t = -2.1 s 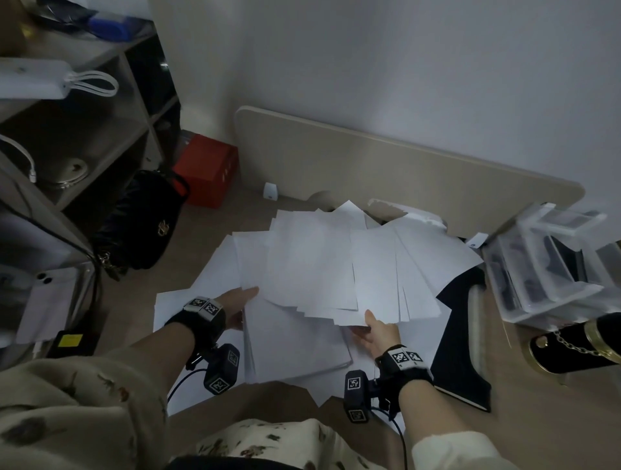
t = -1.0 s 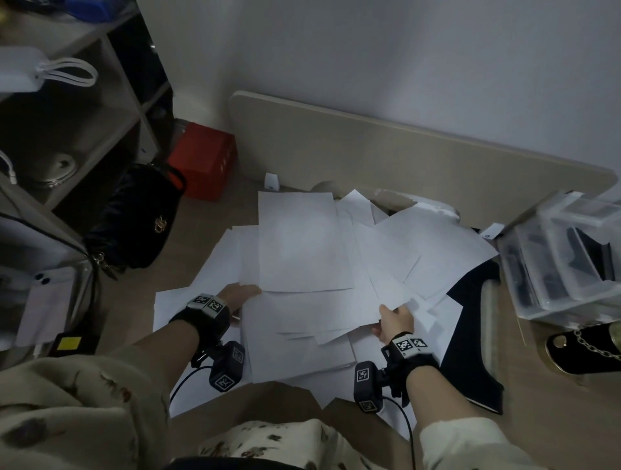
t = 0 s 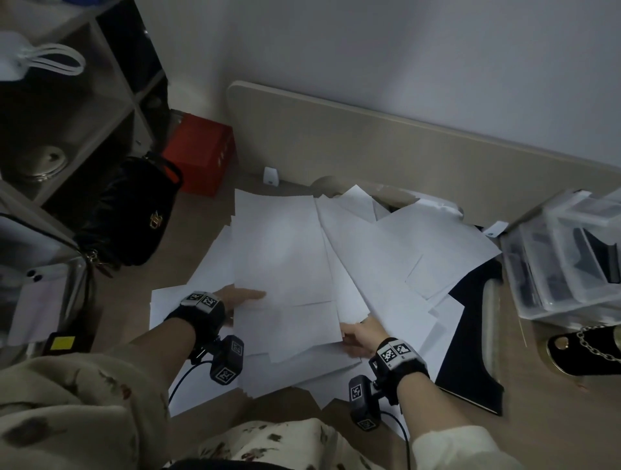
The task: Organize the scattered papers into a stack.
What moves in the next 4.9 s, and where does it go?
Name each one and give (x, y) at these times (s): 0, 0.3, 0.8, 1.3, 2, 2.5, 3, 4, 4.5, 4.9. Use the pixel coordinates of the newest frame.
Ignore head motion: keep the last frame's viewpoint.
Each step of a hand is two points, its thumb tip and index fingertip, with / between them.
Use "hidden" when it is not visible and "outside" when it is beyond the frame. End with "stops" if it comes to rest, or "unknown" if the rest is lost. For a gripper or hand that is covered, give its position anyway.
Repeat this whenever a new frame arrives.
stack of white paper sheets: (289, 279) (292, 270) (326, 235) (346, 219) (320, 257) (319, 248) (321, 250) (318, 254) stops
left hand: (266, 301)/(257, 302) (260, 287)/(254, 284) (282, 272)/(281, 270) (289, 252)/(284, 246) (278, 212)/(254, 190) (271, 213)/(266, 196) (253, 178)/(262, 183) (262, 188)/(263, 186) (264, 184)/(260, 183) (265, 183)/(249, 176)
right hand: (338, 334)/(347, 331) (369, 301)/(370, 308) (356, 286)/(364, 281) (356, 270)/(363, 269) (362, 247)/(379, 230) (351, 245)/(365, 228) (380, 207)/(387, 204) (389, 211)/(385, 209) stops

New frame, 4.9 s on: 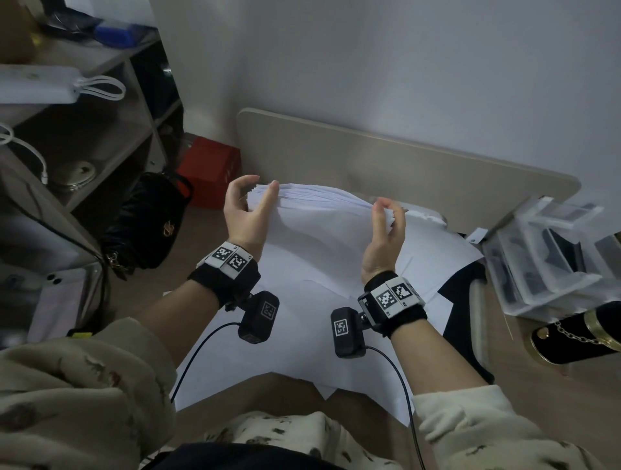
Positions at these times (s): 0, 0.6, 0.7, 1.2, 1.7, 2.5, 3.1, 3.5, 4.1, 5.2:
left hand: (275, 182)/(263, 177) (294, 220)/(278, 198) (294, 225)/(284, 207) (292, 226)/(287, 214) (290, 238)/(279, 219) (297, 249)/(292, 236) (291, 265)/(291, 244) (290, 273)/(291, 253) (293, 225)/(280, 206) (290, 219)/(277, 200)
right hand: (375, 204)/(373, 202) (351, 224)/(364, 212) (349, 232)/(359, 220) (341, 243)/(344, 246) (334, 263)/(342, 253) (349, 270)/(352, 266) (342, 293)/(349, 273) (347, 285)/(348, 272) (367, 229)/(369, 215) (357, 227)/(364, 214)

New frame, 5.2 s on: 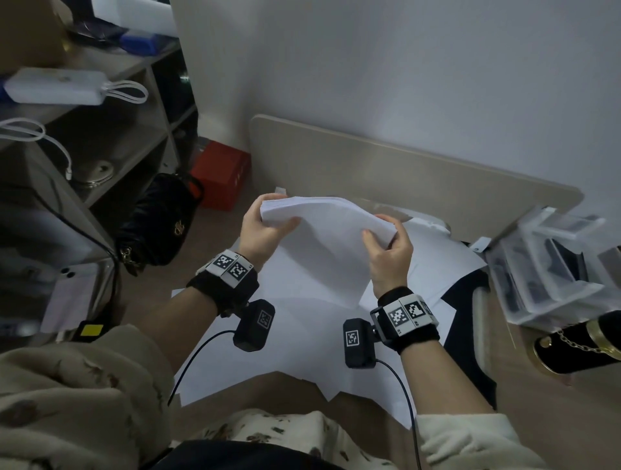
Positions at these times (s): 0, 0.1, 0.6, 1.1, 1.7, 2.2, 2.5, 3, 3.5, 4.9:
stack of white paper sheets: (323, 250) (324, 251) (323, 252) (324, 250) (317, 281) (301, 314) (301, 314) (299, 296) (293, 291) (314, 296)
bunch of loose white sheets: hidden hidden hidden hidden hidden (380, 290) (378, 290) (370, 276) (397, 260) (345, 270)
left hand: (300, 220)/(287, 201) (301, 228)/(293, 209) (303, 260)/(298, 245) (300, 266)/(295, 256) (299, 279)/(299, 278) (280, 304)/(271, 296) (278, 304)/(269, 297) (275, 291)/(270, 286) (267, 289)/(262, 283) (288, 287)/(282, 284)
right hand: (364, 229)/(371, 217) (361, 235)/(370, 222) (341, 271)/(347, 262) (337, 274)/(345, 271) (338, 294)/(344, 284) (405, 328)/(420, 321) (395, 310)/(429, 312) (391, 317)/(394, 323) (440, 293)/(443, 294) (366, 313)/(377, 286)

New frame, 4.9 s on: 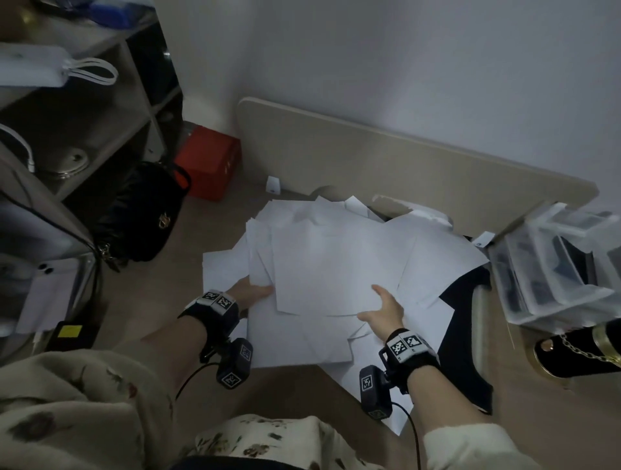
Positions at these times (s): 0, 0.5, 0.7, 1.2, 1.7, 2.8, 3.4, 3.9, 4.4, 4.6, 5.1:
stack of white paper sheets: (306, 296) (317, 295) (318, 294) (321, 296) (314, 296) (319, 298) (317, 301) (320, 301) (318, 308) stops
left hand: (278, 286)/(273, 282) (298, 282)/(289, 278) (301, 283)/(292, 279) (310, 293)/(304, 282) (274, 302)/(280, 303) (286, 261)/(292, 282) (280, 279)/(280, 286) (285, 293)/(279, 287) (289, 302)/(282, 297) (282, 306)/(280, 295) (272, 301)/(264, 291)
right hand: (360, 314)/(373, 285) (303, 320)/(330, 280) (303, 310)/(324, 279) (311, 295)/(323, 280) (316, 298)/(323, 274) (299, 287)/(291, 283) (383, 307)/(392, 298) (385, 307)/(390, 303) (384, 311)/(385, 315) (389, 307)/(387, 315) (399, 298)/(396, 316)

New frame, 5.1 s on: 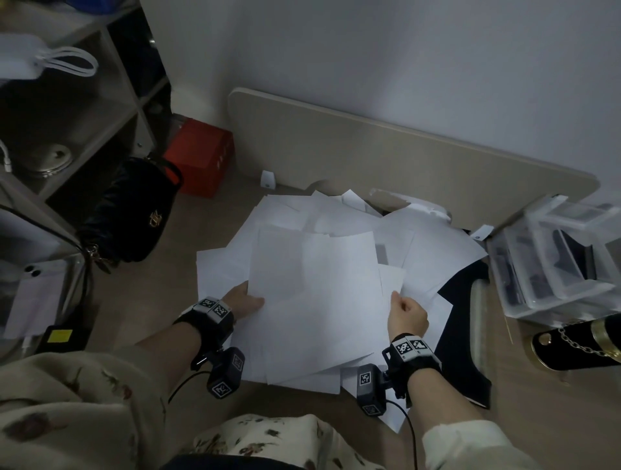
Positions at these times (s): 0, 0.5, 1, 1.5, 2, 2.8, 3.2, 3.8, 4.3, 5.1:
stack of white paper sheets: (312, 305) (294, 292) (291, 290) (294, 295) (295, 291) (290, 284) (298, 296) (291, 304) (303, 287) (320, 247)
loose white paper sheet: hidden (398, 299) (413, 264) (296, 290) (297, 279) hidden hidden hidden hidden hidden
left hand: (268, 300)/(260, 290) (255, 293)/(249, 284) (249, 294)/(243, 283) (245, 252)/(268, 279) (269, 262)/(261, 282) (254, 298)/(253, 285) (265, 304)/(268, 289) (269, 298)/(271, 289) (279, 287)/(277, 275) (290, 249)/(282, 229)
right hand: (397, 294)/(394, 313) (401, 309)/(405, 311) (431, 305)/(435, 307) (316, 324)/(318, 333) (311, 314)/(310, 339) (352, 300)/(356, 291) (363, 283)/(361, 294) (348, 307)/(341, 301) (346, 296)/(356, 293) (349, 267)/(359, 253)

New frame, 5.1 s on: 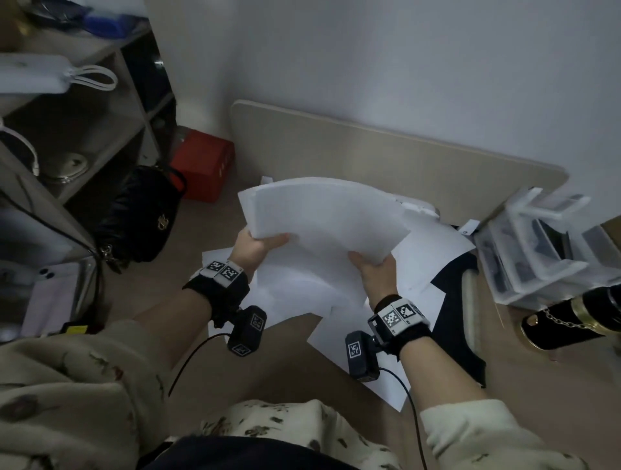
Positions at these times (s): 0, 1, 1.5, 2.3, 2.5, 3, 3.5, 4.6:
stack of white paper sheets: (320, 237) (323, 234) (324, 232) (323, 226) (317, 233) (296, 267) (268, 290) (274, 281)
left hand: (293, 239)/(285, 222) (286, 166)/(283, 177) (282, 170)/(280, 174) (301, 236)/(294, 224) (296, 244)/(288, 232) (277, 262)/(274, 262) (249, 284)/(238, 284) (255, 280)/(241, 289)
right hand: (348, 254)/(356, 243) (378, 194)/(381, 194) (387, 196)/(383, 195) (346, 236)/(354, 233) (339, 248)/(347, 241) (320, 264)/(326, 257) (350, 289)/(355, 285) (367, 293)/(368, 306)

